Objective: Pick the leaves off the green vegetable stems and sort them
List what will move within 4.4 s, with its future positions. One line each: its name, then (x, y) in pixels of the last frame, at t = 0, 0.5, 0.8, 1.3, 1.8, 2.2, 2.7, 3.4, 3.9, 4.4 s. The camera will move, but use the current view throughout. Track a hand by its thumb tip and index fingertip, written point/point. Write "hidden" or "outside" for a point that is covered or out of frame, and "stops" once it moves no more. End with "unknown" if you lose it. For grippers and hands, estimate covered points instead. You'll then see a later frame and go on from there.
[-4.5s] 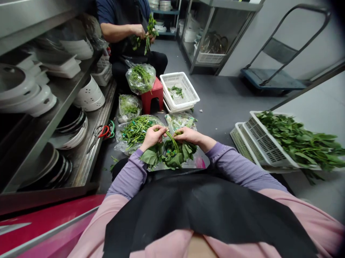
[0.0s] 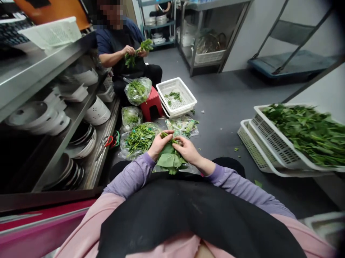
loose bunch of leafy stems: (170, 153) (154, 156) (150, 148) (146, 153) (144, 149) (144, 147) (144, 153) (150, 150) (149, 152) (152, 155)
left hand: (173, 136)/(173, 132) (153, 140)/(157, 140) (144, 132)/(144, 135) (151, 139)/(153, 142) (144, 137)/(145, 138) (134, 129)/(137, 128) (144, 135)/(151, 135) (149, 138)/(151, 136) (149, 139)/(150, 142) (151, 141)/(151, 143)
right hand: (172, 145)/(172, 141) (160, 142)/(162, 140) (166, 133)/(167, 134) (154, 148)/(157, 151) (151, 144)/(157, 145) (157, 140)/(158, 141) (146, 141)/(147, 141) (153, 141)/(154, 141) (152, 143)/(152, 143) (154, 148)/(154, 150)

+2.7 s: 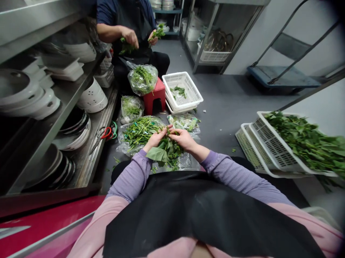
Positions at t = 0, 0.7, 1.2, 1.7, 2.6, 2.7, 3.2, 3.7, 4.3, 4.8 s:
loose bunch of leafy stems: (165, 149) (171, 147) (169, 149) (173, 152) (173, 152) (173, 152) (173, 151) (178, 154) (175, 150) (182, 146)
left hand: (168, 129)/(173, 129) (172, 133)/(172, 130) (171, 134)/(170, 137) (174, 136)/(171, 139) (174, 137)/(174, 138) (175, 137)/(174, 139) (173, 134)/(171, 135) (172, 134)/(171, 135) (172, 137)/(173, 137) (142, 120)/(141, 119)
right hand: (168, 136)/(167, 136) (175, 136)/(175, 137) (173, 139)/(171, 139) (175, 144)/(173, 146) (174, 143)/(175, 142) (175, 144)/(176, 143) (183, 134)/(185, 136) (180, 143)/(178, 146) (181, 136)/(180, 140) (194, 133)/(194, 136)

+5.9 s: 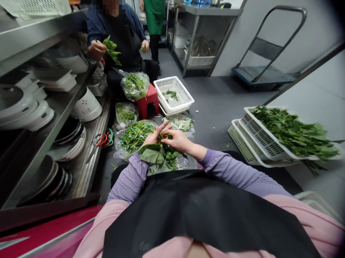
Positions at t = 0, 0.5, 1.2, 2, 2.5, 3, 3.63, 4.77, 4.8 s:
loose bunch of leafy stems: (161, 150) (172, 153) (169, 151) (169, 152) (171, 153) (179, 149) (163, 151) (178, 144) (178, 145)
left hand: (159, 126)/(168, 122) (168, 134)/(169, 135) (161, 129)/(162, 131) (158, 126)/(158, 129) (160, 128)/(159, 131) (146, 123)/(146, 124) (162, 128)/(173, 127) unknown

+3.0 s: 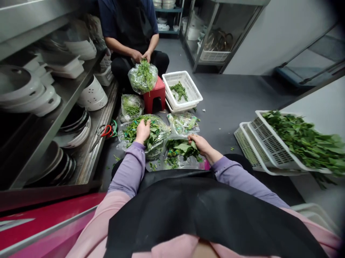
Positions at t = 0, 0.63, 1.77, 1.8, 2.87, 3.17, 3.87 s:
loose bunch of leafy stems: (183, 148) (167, 150) (183, 143) (183, 144) (176, 150) (179, 143) (178, 150)
left hand: (152, 119)/(152, 119) (168, 126)/(180, 125) unknown

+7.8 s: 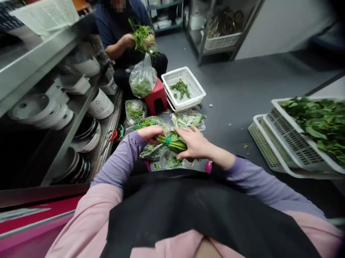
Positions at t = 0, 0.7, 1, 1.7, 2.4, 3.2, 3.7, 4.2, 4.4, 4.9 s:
thick bundle of leafy greens: (167, 143) (178, 170) (182, 171) (192, 155) (202, 137) (206, 139) (203, 140) (208, 145) (206, 151) (217, 149)
green twist tie: (168, 141) (186, 147) (193, 149) (183, 152) (177, 164) (184, 165) (185, 155) (186, 147) (175, 149) (150, 117)
left hand: (165, 137)/(160, 140) (179, 153)/(179, 149) (188, 156)/(186, 155) (182, 158)/(178, 155) (176, 159)/(177, 158) (183, 165)/(184, 164) (181, 163)/(182, 165) (173, 154)/(172, 155) (163, 136)/(163, 138) (139, 127)/(140, 128)
right hand: (177, 162)/(172, 137) (189, 163)/(182, 169) (195, 167)/(181, 176) (190, 164)/(190, 159) (191, 157)/(182, 154) (195, 161)/(184, 163) (189, 162)/(184, 167) (201, 161)/(199, 155) (201, 168)/(199, 162) (212, 162)/(210, 156)

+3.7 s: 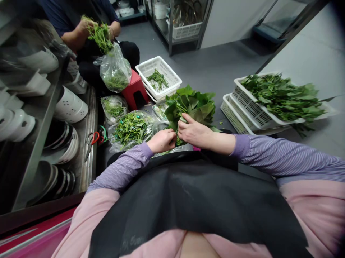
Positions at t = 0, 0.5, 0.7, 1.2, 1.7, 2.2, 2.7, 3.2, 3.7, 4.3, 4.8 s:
thick bundle of leafy greens: (189, 115) (193, 119) (193, 125) (201, 121) (191, 124) (159, 134) (152, 136) (155, 134) (150, 135) (146, 134) (142, 134)
green twist tie: (175, 133) (175, 127) (166, 130) (134, 106) hidden hidden hidden hidden hidden hidden hidden
left hand: (173, 141)/(174, 142) (164, 136)/(164, 137) (152, 121)/(152, 122) (125, 118)/(126, 119) (133, 125)/(130, 125) (150, 118)/(155, 116) (152, 123)/(152, 118) (147, 119)/(146, 118) (154, 121)/(154, 119) (146, 119)/(145, 121) (141, 118)/(140, 120)
right hand: (181, 136)/(177, 142) (190, 135)/(187, 130) (191, 141)/(188, 137) (199, 134)/(196, 129) (185, 125)/(183, 125) (159, 129)/(157, 125) (155, 127)/(156, 125) (167, 113)/(166, 115) (157, 125)/(158, 128) (152, 128)/(155, 131) (146, 123)/(149, 124)

